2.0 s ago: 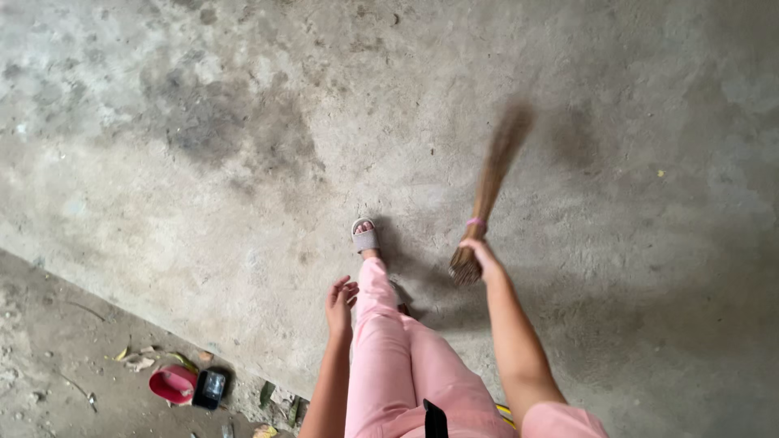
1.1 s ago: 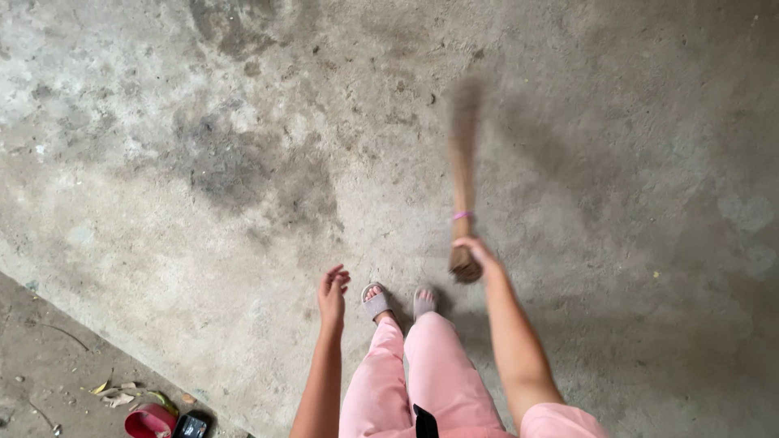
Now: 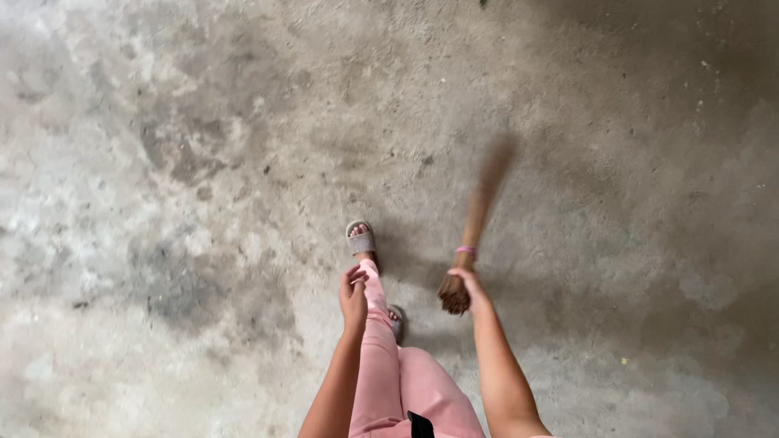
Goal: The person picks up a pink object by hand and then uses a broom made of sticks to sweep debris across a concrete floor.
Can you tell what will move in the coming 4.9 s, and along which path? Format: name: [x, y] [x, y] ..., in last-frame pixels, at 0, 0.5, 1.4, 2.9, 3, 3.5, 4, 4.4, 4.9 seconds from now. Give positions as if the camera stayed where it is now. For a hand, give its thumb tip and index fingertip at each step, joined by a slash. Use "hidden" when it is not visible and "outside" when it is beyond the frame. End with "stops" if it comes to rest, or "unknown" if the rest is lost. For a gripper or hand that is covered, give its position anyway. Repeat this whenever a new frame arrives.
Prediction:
stick broom with pink band: [478, 219] [337, 165] outside outside outside outside outside outside outside
left hand: [360, 278]/[359, 265] [342, 188]/[342, 183] [372, 46]/[367, 47] outside outside outside outside outside outside
right hand: [448, 268]/[447, 271] [365, 216]/[360, 224] [390, 25]/[392, 37] outside outside outside outside outside outside

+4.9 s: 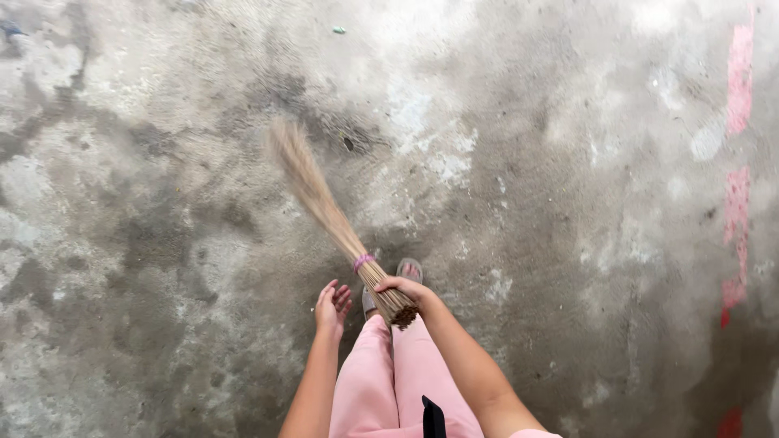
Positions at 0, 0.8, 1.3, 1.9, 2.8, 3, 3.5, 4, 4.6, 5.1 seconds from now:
stick broom with pink band: [341, 231] [382, 75] outside outside outside outside [192, 69] [103, 246] outside outside
left hand: [331, 286]/[336, 277] [374, 109]/[374, 104] [331, 44]/[332, 42] outside [334, 18]/[324, 21] [328, 44]/[315, 48] [294, 176]/[280, 181] [208, 278]/[196, 282] outside outside
right hand: [378, 285]/[372, 288] [425, 95]/[420, 112] outside outside outside outside [218, 74]/[238, 87] [138, 233]/[159, 236] outside outside

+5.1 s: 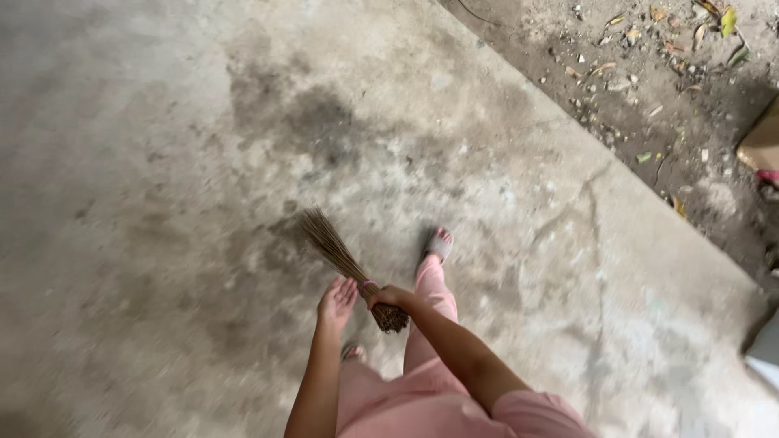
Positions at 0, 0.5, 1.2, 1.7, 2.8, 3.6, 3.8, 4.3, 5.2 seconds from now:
stick broom with pink band: [353, 270] [585, 140] [352, 128] [370, 41] outside outside outside outside outside
left hand: [338, 283]/[341, 272] [426, 187]/[429, 182] [353, 163]/[357, 168] [242, 133]/[244, 132] outside outside outside outside outside
right hand: [365, 307]/[373, 308] [536, 152]/[538, 157] [379, 154]/[378, 169] [334, 31]/[322, 40] outside outside outside outside outside

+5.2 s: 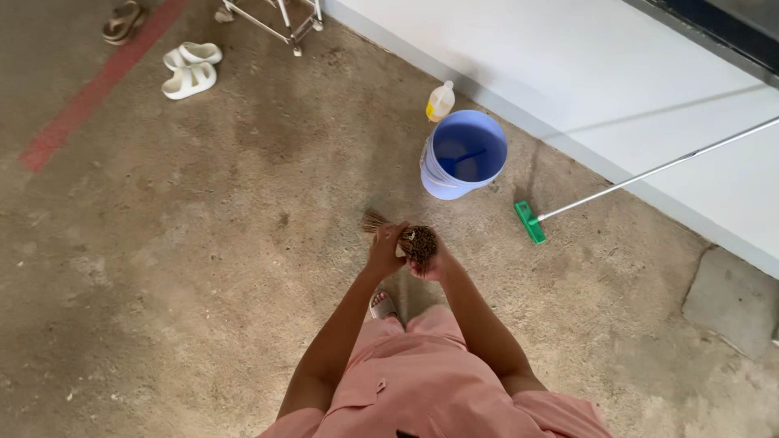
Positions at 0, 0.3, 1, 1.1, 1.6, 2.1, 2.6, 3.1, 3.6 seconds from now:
stick broom with pink band: [398, 235] [409, 196] [427, 37] [427, 20] outside outside [192, 7] outside outside
left hand: [403, 260]/[404, 225] [416, 204]/[418, 183] [430, 41]/[421, 21] [429, 24]/[421, 5] outside outside [189, 21]/[186, 28] outside [83, 7]/[74, 11]
right hand: [429, 226]/[408, 244] [431, 190]/[414, 207] [451, 55]/[443, 54] [441, 41]/[441, 31] outside outside [207, 19]/[196, 17] outside/[121, 8] outside/[157, 3]

